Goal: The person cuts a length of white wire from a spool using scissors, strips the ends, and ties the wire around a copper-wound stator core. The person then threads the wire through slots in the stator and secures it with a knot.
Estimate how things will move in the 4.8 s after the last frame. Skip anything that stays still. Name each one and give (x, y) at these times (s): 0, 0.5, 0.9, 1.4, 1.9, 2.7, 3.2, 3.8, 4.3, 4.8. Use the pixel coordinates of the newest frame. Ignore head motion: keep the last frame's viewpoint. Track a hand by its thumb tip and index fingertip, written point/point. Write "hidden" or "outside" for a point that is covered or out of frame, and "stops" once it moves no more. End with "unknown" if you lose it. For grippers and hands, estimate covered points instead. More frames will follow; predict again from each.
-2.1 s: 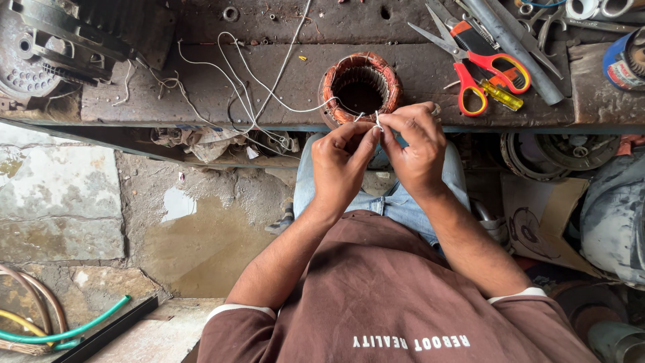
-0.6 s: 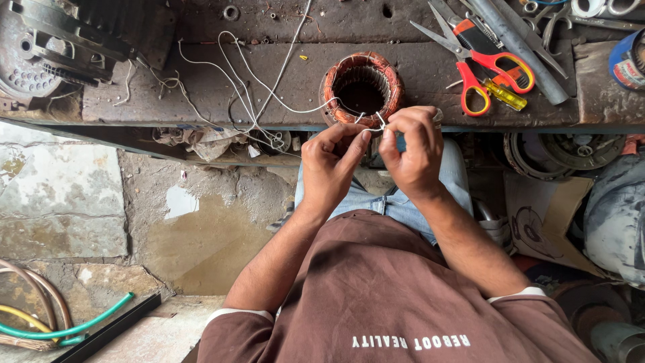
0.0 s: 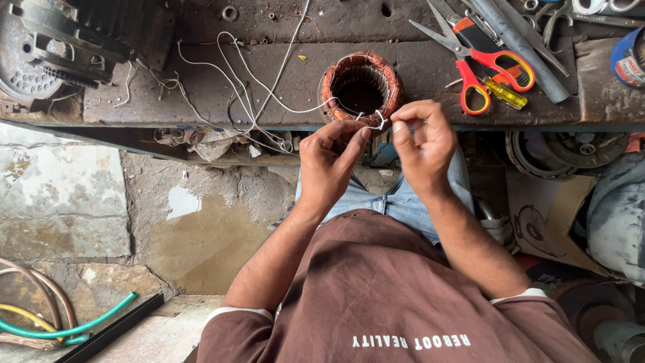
copper-wound stator core: (360, 91) (360, 91) (360, 91) (360, 91) (362, 89) (406, 74) (403, 74) (403, 79) (407, 77) (400, 79)
length of white wire: (375, 125) (375, 124) (379, 123) (376, 115) (363, 120) (381, 94) (380, 95) (382, 96) (388, 98) (381, 92)
left hand: (365, 132)/(366, 128) (367, 132)/(367, 128) (370, 130)/(368, 126) (356, 113)/(354, 111) (341, 131)/(336, 134) (350, 86)/(354, 88) (350, 97)/(353, 104) (372, 99)/(367, 106) (383, 105)/(370, 83) (386, 104)/(377, 90)
right hand: (395, 123)/(403, 117) (382, 122)/(384, 116) (388, 126)/(395, 127) (391, 122)/(395, 121) (389, 117)/(392, 113) (397, 100)/(403, 97) (393, 96)/(399, 93) (389, 94)/(398, 91) (390, 83)/(392, 79) (394, 81)/(391, 75)

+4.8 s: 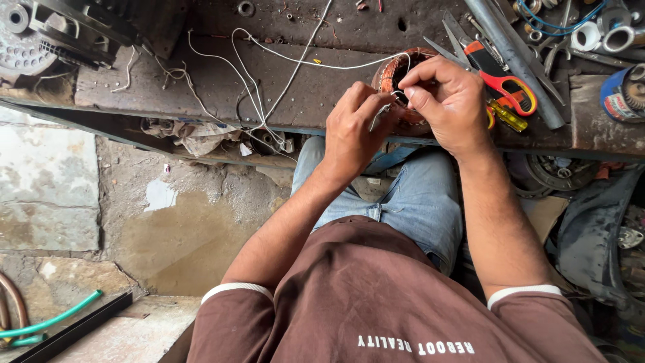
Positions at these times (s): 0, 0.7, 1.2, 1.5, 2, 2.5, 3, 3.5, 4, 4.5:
length of white wire: (393, 99) (384, 100) (391, 96) (392, 92) (389, 93) (387, 94) (378, 84) (363, 102) (381, 101) (381, 100)
left hand: (397, 111)/(390, 97) (384, 108)/(373, 104) (384, 108)/(377, 102) (388, 103)/(376, 99) (379, 100)/(375, 103) (384, 103)/(374, 113) (356, 66)/(357, 78) (341, 85)/(328, 89) (385, 118)/(366, 108) (371, 111)/(361, 118)
right hand: (407, 89)/(405, 83) (389, 96)/(392, 90) (396, 89)/(403, 88) (399, 85)/(404, 85) (398, 90)/(405, 88) (399, 92)/(406, 90) (399, 90)/(407, 90) (395, 90)/(403, 91) (392, 89)/(393, 84) (392, 89)/(396, 85)

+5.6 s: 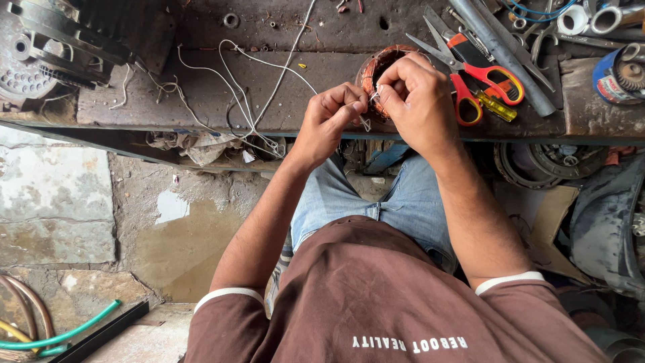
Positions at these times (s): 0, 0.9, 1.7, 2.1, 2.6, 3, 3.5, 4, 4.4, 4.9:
length of white wire: (367, 106) (362, 101) (365, 89) (376, 71) (359, 88) (367, 87) (370, 88) (369, 87) (367, 80) (371, 86)
left hand: (359, 103)/(362, 111) (357, 100)/(352, 109) (364, 76)/(367, 71) (385, 47)/(389, 38) (349, 92)/(349, 82) (370, 94)/(367, 91) (371, 98)/(365, 95) (368, 100)/(365, 92) (355, 79)/(353, 71) (367, 83)/(363, 72)
right hand: (381, 86)/(385, 86) (376, 102)/(374, 95) (374, 97)/(375, 91) (374, 98)/(376, 92) (374, 91)/(372, 88) (378, 84)/(373, 85) (374, 86)/(374, 85) (373, 89)/(377, 84) (373, 91)/(379, 85) (378, 89)/(383, 84)

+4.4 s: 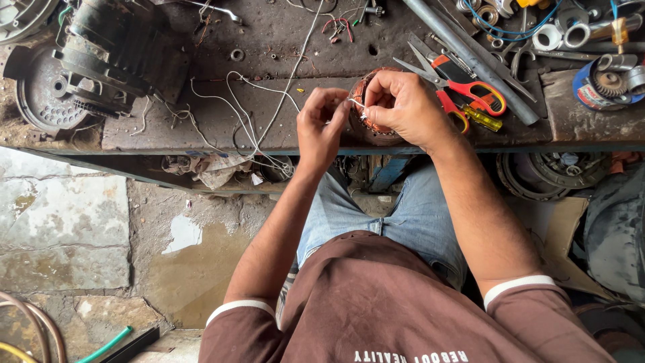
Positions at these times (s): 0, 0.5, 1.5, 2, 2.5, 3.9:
length of white wire: (358, 104) (361, 109) (362, 109) (362, 109) (354, 119) (360, 120)
left hand: (347, 103)/(345, 97) (358, 106)/(354, 97) (361, 115)/(357, 107) (360, 116)/(356, 107) (348, 101)/(351, 98) (356, 119)/(355, 121)

